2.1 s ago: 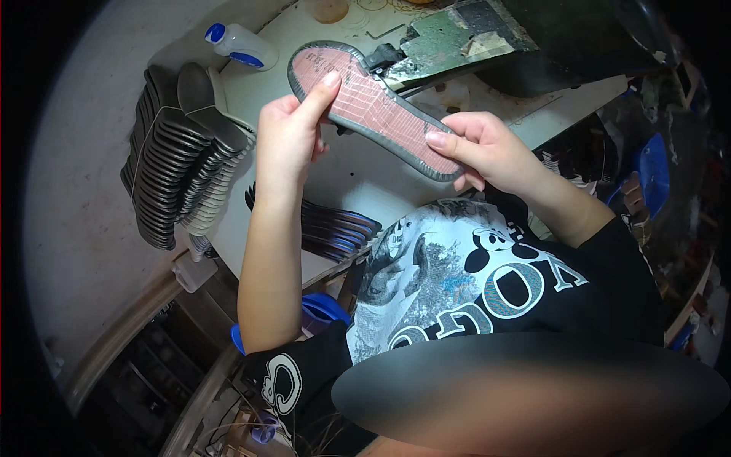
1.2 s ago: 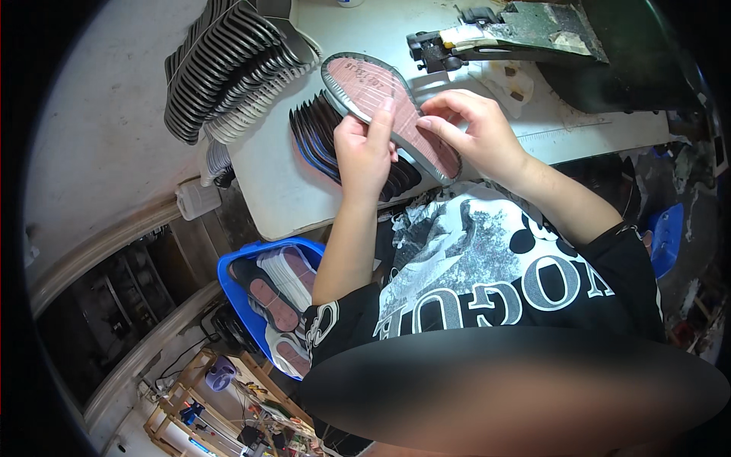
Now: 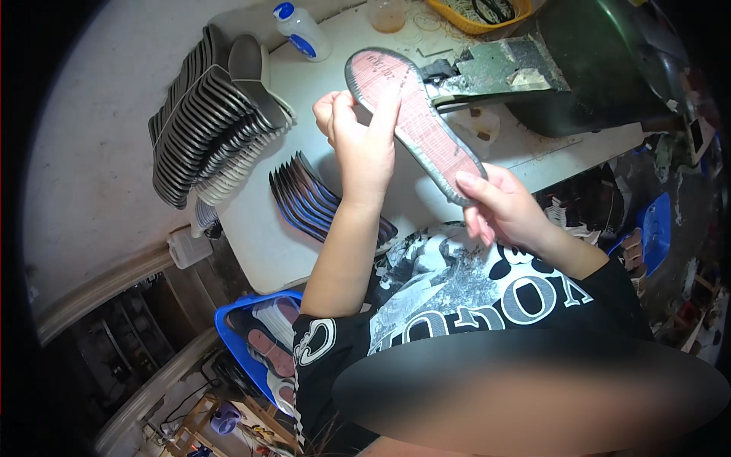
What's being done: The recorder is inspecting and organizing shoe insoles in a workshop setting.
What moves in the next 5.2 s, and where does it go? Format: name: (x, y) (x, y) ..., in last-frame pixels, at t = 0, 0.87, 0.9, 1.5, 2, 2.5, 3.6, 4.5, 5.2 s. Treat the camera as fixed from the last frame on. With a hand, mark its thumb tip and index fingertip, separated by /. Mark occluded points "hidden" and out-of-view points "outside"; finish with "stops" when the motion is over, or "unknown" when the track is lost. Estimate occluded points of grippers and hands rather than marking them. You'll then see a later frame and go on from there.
pink insole with dark edging: (416, 123) (381, 163) stops
pink insole with dark edging: hidden (341, 192) (343, 192) (364, 202) (391, 167) (409, 137) (399, 113) (437, 152) (411, 115)
left hand: (394, 96)/(369, 99) (336, 203)/(285, 204) (339, 202)/(284, 203) (312, 196)/(312, 157) (379, 136)/(356, 110) (369, 76)/(364, 70) (414, 107)/(387, 91) (405, 91)/(378, 133) (408, 110)/(389, 107)
right hand: (467, 175)/(455, 193) (369, 200)/(377, 196) (369, 200)/(375, 197) (420, 209)/(416, 211) (416, 175)/(418, 184) (457, 204)/(449, 218) (441, 106)/(414, 139) (454, 195)/(439, 191) (434, 183)/(421, 180)

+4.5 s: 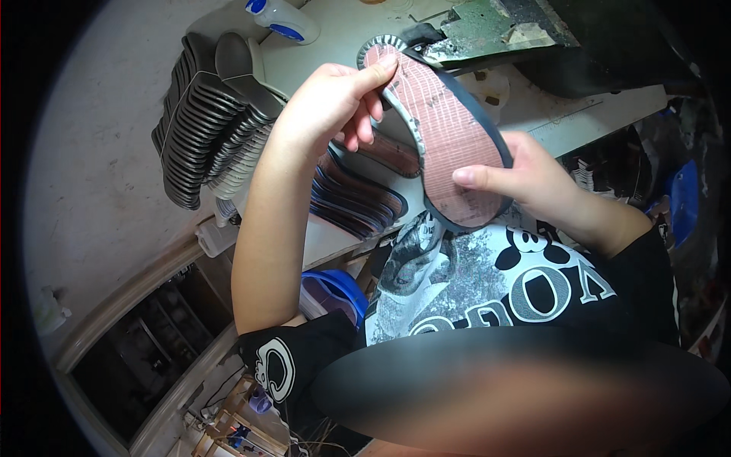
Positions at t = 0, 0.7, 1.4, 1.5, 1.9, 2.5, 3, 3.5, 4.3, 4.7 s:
pink insole with dark edging: (437, 128) (405, 90) (391, 86) (387, 85) (374, 118) (419, 123) (410, 96) (371, 136) hidden hidden
pink insole with dark edging: (356, 184) (356, 184) (356, 184) (356, 184) (356, 184) (356, 184) (356, 184) (356, 184) (388, 181) (399, 138)
left hand: (396, 64)/(373, 112) (400, 84)/(382, 84) (399, 92)/(392, 61) (400, 91)/(384, 62) (395, 97)/(369, 100) (400, 88)/(389, 127) (374, 47)/(359, 88) (317, 178)/(286, 177) (339, 151)/(352, 126) (371, 106)/(355, 86)
right hand: (457, 176)/(444, 172) (435, 163)/(425, 159) (436, 105)/(414, 122) (435, 101)/(414, 120) (433, 85)/(423, 110) (426, 112)/(422, 119) (453, 122)/(452, 148) (402, 172)/(424, 165) (422, 170)/(410, 188) (418, 138)/(426, 154)

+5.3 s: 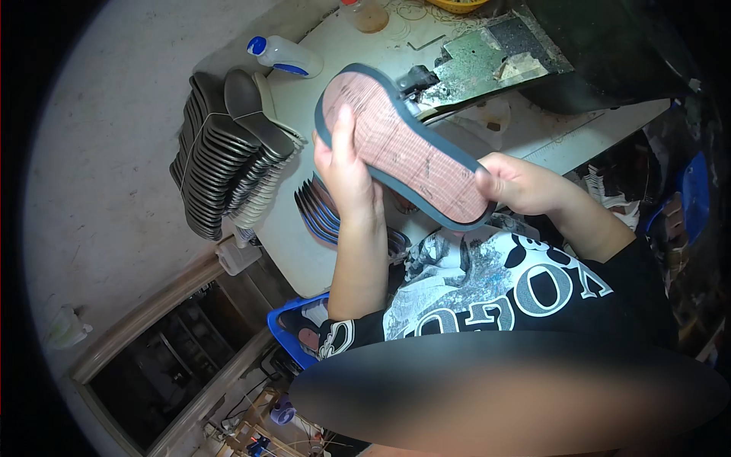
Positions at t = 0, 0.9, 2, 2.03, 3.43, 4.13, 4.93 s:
pink insole with dark edging: (402, 149) (411, 160) (404, 110) (405, 112) (372, 174) (412, 129) (400, 106)
left hand: (338, 112)/(344, 100) (362, 122)/(360, 112) (376, 60)/(348, 37) (388, 67)/(360, 35) (386, 101)/(380, 127) (362, 61)/(353, 104) (396, 81)/(360, 56)
right hand: (468, 181)/(442, 205) (410, 136)/(437, 150) (440, 145)/(428, 156) (436, 143)/(425, 154) (408, 96)/(400, 115) (441, 162)/(430, 159) (417, 138)/(407, 148)

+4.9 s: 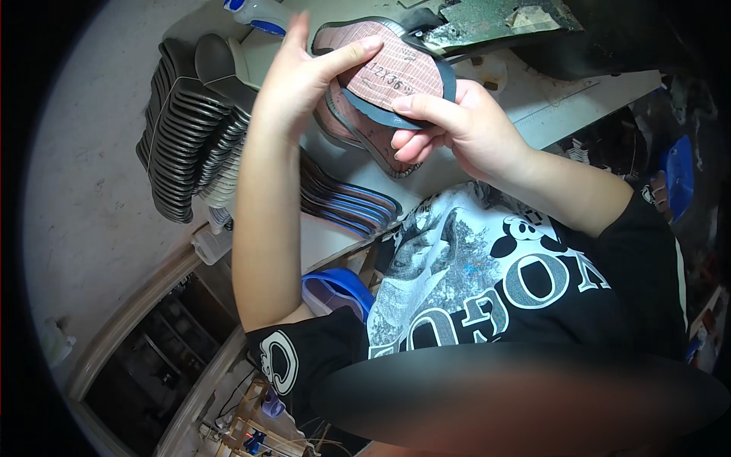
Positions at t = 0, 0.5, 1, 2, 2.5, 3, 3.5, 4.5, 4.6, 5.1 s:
pink insole with dark edging: (380, 71) (361, 70) (380, 124) (359, 100) (334, 176) (346, 174) (372, 133) (304, 169) (291, 178) (291, 178)
left hand: (376, 42)/(336, 23) (355, 54)/(333, 58) (378, 71)/(364, 98) (309, 53)/(317, 79) (354, 147)/(351, 131) (369, 149)/(366, 131) (356, 106)/(314, 88) (274, 159)/(294, 155) (298, 185)/(287, 184) (332, 182)/(288, 182)
right hand: (401, 103)/(388, 117) (414, 65)/(394, 91) (403, 80)/(396, 87) (411, 130)/(410, 144) (378, 137)/(390, 138) (401, 138)/(409, 142) (440, 116)/(420, 111) (396, 169)/(421, 168) (402, 172)/(432, 163) (365, 178)/(373, 177)

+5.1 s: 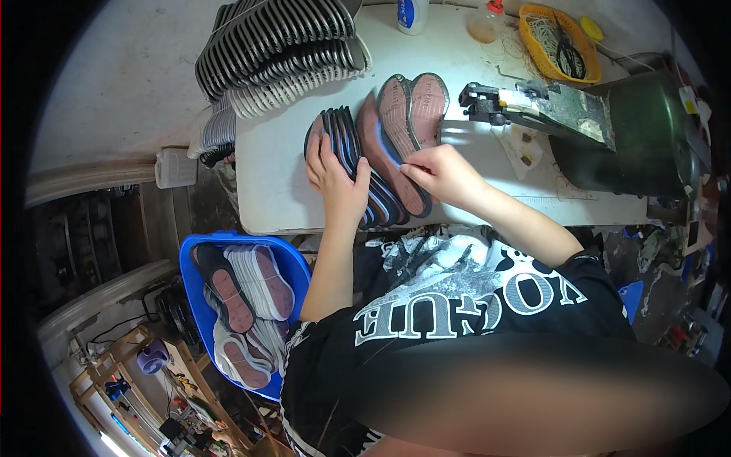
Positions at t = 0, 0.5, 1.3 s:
pink insole with dark edging: (388, 158) (469, 184) (477, 123)
left hand: (361, 161)/(325, 137) (448, 140)/(449, 116) (454, 58)/(446, 51)
right hand: (405, 171)/(408, 175) (464, 198)/(448, 190) (506, 170)/(487, 180)

